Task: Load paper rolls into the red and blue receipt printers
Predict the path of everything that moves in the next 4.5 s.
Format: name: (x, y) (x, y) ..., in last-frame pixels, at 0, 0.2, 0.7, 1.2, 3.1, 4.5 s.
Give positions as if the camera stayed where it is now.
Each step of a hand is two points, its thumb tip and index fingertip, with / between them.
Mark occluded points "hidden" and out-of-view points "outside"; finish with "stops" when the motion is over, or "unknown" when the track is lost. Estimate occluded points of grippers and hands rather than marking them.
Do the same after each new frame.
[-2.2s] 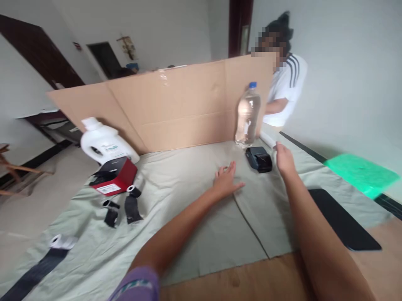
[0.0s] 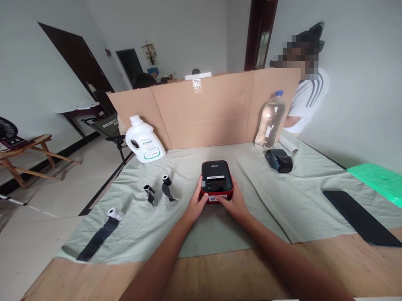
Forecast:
left hand: (207, 190)/(202, 175) (206, 190)/(203, 175) (206, 193)/(205, 184) (207, 190)/(204, 184) (189, 184)/(191, 175) (110, 197)/(100, 199)
right hand: (217, 195)/(228, 174) (216, 195)/(230, 173) (216, 195)/(227, 175) (221, 189)/(224, 174) (194, 172)/(198, 168) (152, 215)/(152, 226)

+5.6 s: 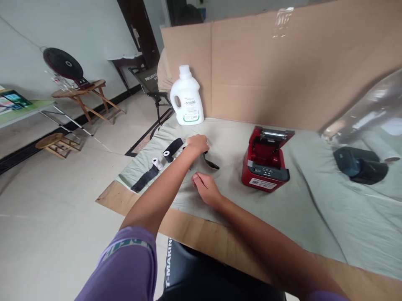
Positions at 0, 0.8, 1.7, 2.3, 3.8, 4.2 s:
black paper roll with white core: (204, 152) (213, 154) (257, 148) (268, 158) (268, 175) (266, 173)
left hand: (208, 148)/(205, 144) (212, 158)/(217, 149) (248, 161)/(241, 139) (262, 177)/(254, 164) (254, 183)/(264, 181) (252, 175)/(249, 158)
right hand: (195, 176)/(194, 186) (212, 156)/(216, 153) (269, 147)/(259, 141) (272, 150)/(266, 149) (287, 154)/(287, 147) (282, 164)/(282, 148)

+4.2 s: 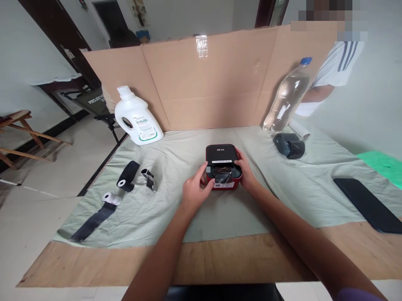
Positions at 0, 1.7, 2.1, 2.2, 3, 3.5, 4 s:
red receipt printer with black lid: (223, 166) (147, 147) stops
small dark blue receipt printer: (289, 145) (289, 145) (289, 145) (289, 145) (282, 142) (222, 165) (224, 170)
right hand: (234, 162)/(232, 148) (149, 157)/(152, 140) (152, 159)/(154, 143) (188, 160)/(187, 147) (274, 150)/(291, 135) (216, 174)/(230, 153) (235, 159)/(238, 150)

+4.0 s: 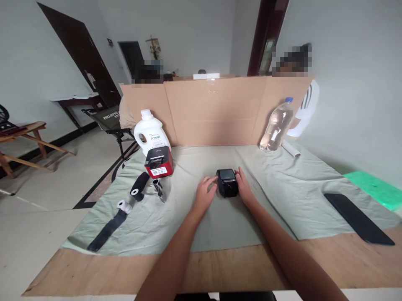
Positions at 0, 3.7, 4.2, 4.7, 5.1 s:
thin black paper roll: (158, 188) (158, 188) (158, 190) (165, 180) (217, 165)
right hand: (238, 172)/(239, 165) (146, 183)/(145, 181) (152, 184)/(149, 181) (166, 181)/(167, 176) (215, 165)/(215, 161)

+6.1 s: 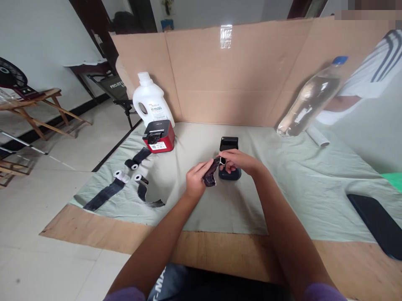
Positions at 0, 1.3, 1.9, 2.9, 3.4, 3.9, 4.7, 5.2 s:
small dark blue receipt printer: (230, 164) (231, 162) (230, 165) (229, 166) (230, 166) (229, 166) (242, 167) (236, 169)
thin black paper roll: (212, 170) (228, 165) hidden hidden hidden hidden hidden hidden
left hand: (210, 169)/(215, 161) (227, 173)/(230, 170) (227, 176)/(230, 171) (224, 159)/(219, 154) (225, 159)/(221, 154) (225, 159)/(222, 155) (239, 165)/(232, 156) (231, 163)/(230, 159)
right hand: (218, 155)/(218, 162) (236, 147)/(237, 139) (234, 156)/(232, 149) (233, 158)/(231, 152) (234, 159)/(236, 150) (238, 167)/(240, 160) (236, 178)/(248, 162) (252, 166)/(240, 164)

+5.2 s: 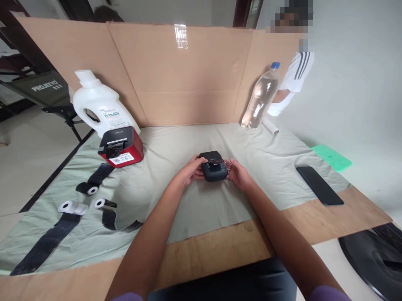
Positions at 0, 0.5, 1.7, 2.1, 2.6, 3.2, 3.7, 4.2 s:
red receipt printer with black lid: (121, 147) (121, 147) (121, 147) (121, 147) (121, 147) (183, 159) (209, 167) (208, 166)
small dark blue receipt printer: (214, 166) (220, 166) (264, 139) stops
left hand: (208, 161)/(206, 158) (216, 161)/(210, 156) (228, 180)/(224, 162) (208, 150)/(206, 147) (101, 141)/(103, 144) (166, 168)/(164, 154) (193, 175)/(191, 162) (194, 177)/(191, 163)
right hand: (227, 161)/(216, 161) (229, 161)/(222, 162) (257, 143)/(282, 135) (225, 140)/(243, 124) (127, 159)/(140, 136) (186, 178)/(194, 148) (210, 186)/(222, 159) (211, 186)/(225, 158)

